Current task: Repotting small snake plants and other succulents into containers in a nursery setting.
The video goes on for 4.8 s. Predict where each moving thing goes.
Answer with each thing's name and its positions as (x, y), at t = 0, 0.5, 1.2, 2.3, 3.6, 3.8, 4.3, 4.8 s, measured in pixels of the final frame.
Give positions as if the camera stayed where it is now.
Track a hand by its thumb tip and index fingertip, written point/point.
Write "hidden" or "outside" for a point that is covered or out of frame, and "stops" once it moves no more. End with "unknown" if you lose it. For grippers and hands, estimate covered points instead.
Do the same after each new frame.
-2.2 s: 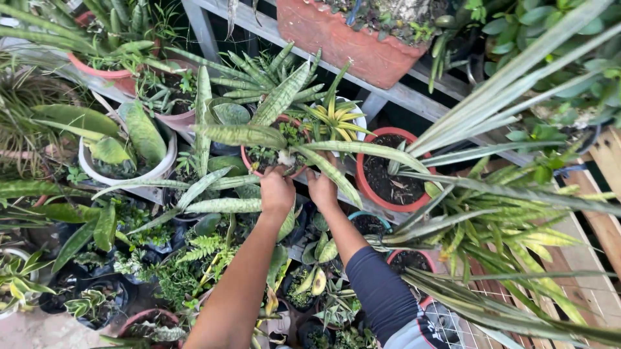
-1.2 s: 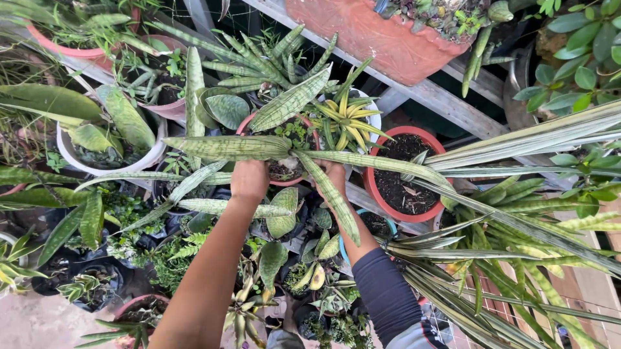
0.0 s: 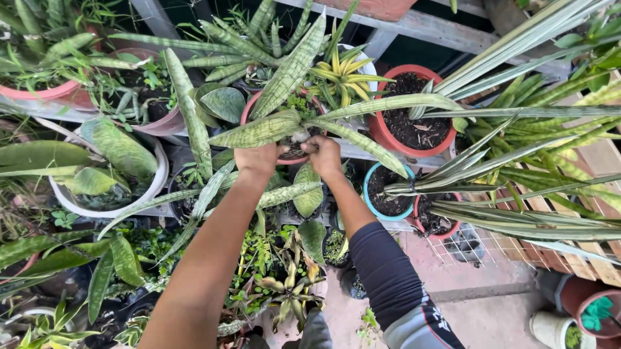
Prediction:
left hand: (277, 143)/(269, 134) (275, 133)/(275, 125) (286, 125)/(291, 109) (280, 133)/(285, 111) (276, 132)/(269, 117) (277, 132)/(273, 126) (294, 117)/(297, 99) (297, 120)/(301, 109)
right hand: (301, 147)/(306, 145) (299, 144)/(305, 142) (296, 149)/(298, 148) (297, 149)/(298, 149) (319, 128)/(318, 117) (312, 126)/(310, 101) (313, 125)/(313, 119) (319, 127)/(319, 122)

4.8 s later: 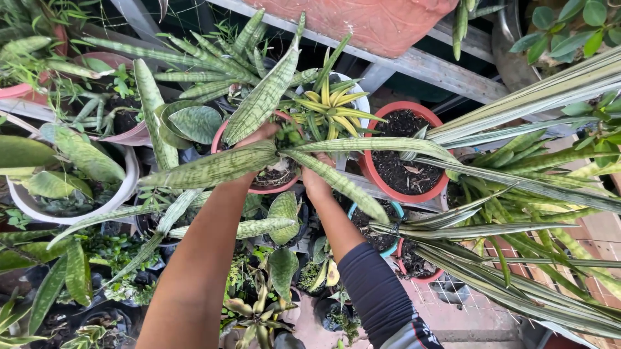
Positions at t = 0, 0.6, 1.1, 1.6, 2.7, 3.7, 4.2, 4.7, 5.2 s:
bunch of small leafy green weeds: (287, 134) hidden hidden hidden hidden hidden hidden hidden (265, 198)
left hand: (278, 144)/(283, 132) (244, 170)/(244, 162) (238, 166)/(236, 161) (256, 173)/(251, 164) (248, 184)/(249, 177) (240, 164)/(239, 153) (244, 180)/(244, 170) (263, 150)/(262, 138) (270, 209)/(276, 198)
right hand: (303, 150)/(304, 145) (311, 157)/(308, 150) (302, 172)/(302, 169) (283, 176)/(289, 161) (290, 184)/(290, 184) (295, 171)/(305, 159) (300, 165)/(299, 154) (301, 166)/(302, 163) (308, 194)/(307, 199)

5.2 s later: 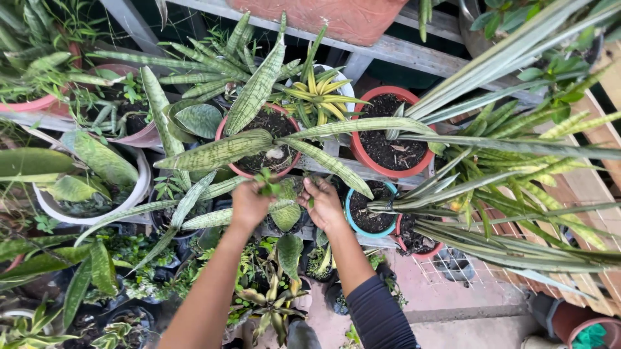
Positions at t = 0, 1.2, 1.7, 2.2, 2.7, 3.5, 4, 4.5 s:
bunch of small leafy green weeds: (266, 181) outside outside hidden hidden hidden hidden hidden
left hand: (272, 195)/(277, 185) outside outside (314, 233)/(316, 225) (258, 147)/(259, 134) (274, 142)/(273, 135) (295, 128)/(281, 107) (296, 127)/(294, 119)
right hand: (306, 179)/(306, 183) outside outside (349, 223)/(351, 218) (312, 157)/(314, 144) (302, 136)/(306, 118) stops

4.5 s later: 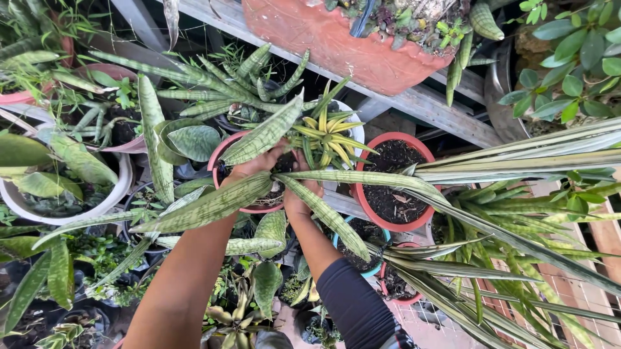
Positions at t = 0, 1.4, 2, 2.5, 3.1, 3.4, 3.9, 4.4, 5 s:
left hand: (286, 153)/(286, 143) (282, 143)/(278, 140) (259, 187)/(260, 178) (276, 208)/(279, 199) (270, 205)/(273, 198) (257, 201)/(253, 197) (237, 207)/(237, 213) (206, 196)/(208, 193) (227, 198)/(220, 187)
right hand: (295, 164)/(299, 150) (306, 167)/(312, 157) (314, 168)/(319, 155) (321, 173)/(321, 166) (294, 231)/(292, 223) (295, 208)/(294, 197) (284, 195)/(286, 192) (301, 187)/(301, 175) (295, 184)/(294, 177)

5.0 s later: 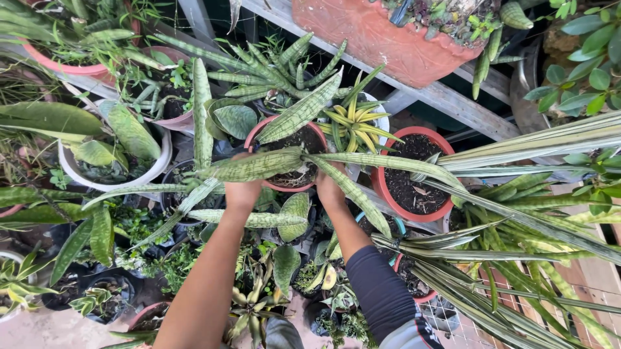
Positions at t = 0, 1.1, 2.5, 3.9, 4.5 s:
small wispy weed sprig: hidden (180, 140) (155, 152) outside outside
left hand: (259, 168)/(254, 158) (203, 151)/(199, 154) (185, 164)/(186, 163) outside outside
right hand: (321, 164)/(321, 158) (212, 191)/(223, 190) (234, 142)/(234, 141) outside outside

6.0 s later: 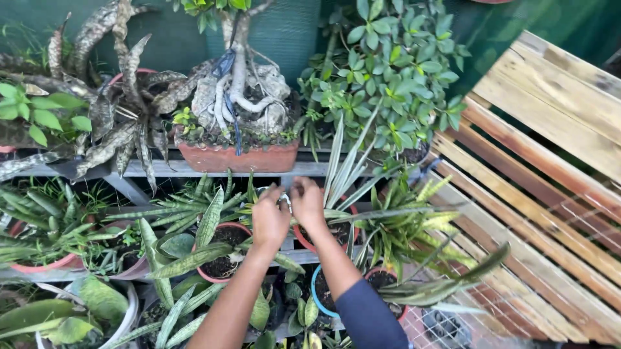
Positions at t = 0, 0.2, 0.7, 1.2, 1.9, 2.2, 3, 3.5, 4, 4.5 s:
long thin weed stem: hidden hidden hidden hidden hidden hidden (262, 65) (261, 69) (289, 53) (264, 117)
left hand: (282, 200)/(281, 185) (272, 180)/(273, 157) (274, 154)/(266, 141) (276, 160)/(269, 147) (279, 161)/(273, 147) (278, 160)/(272, 146) (275, 160)/(269, 148) (273, 158)/(267, 146) (273, 161)/(268, 147) (258, 198)/(262, 177)
right hand: (295, 187)/(296, 178) (295, 150)/(297, 144) (305, 127)/(315, 121) (314, 128)/(314, 122) (319, 124)/(315, 119) (294, 118)/(290, 115) (284, 106)/(286, 101) (282, 107)/(281, 107) (290, 77)/(286, 78) (273, 157)/(272, 154)

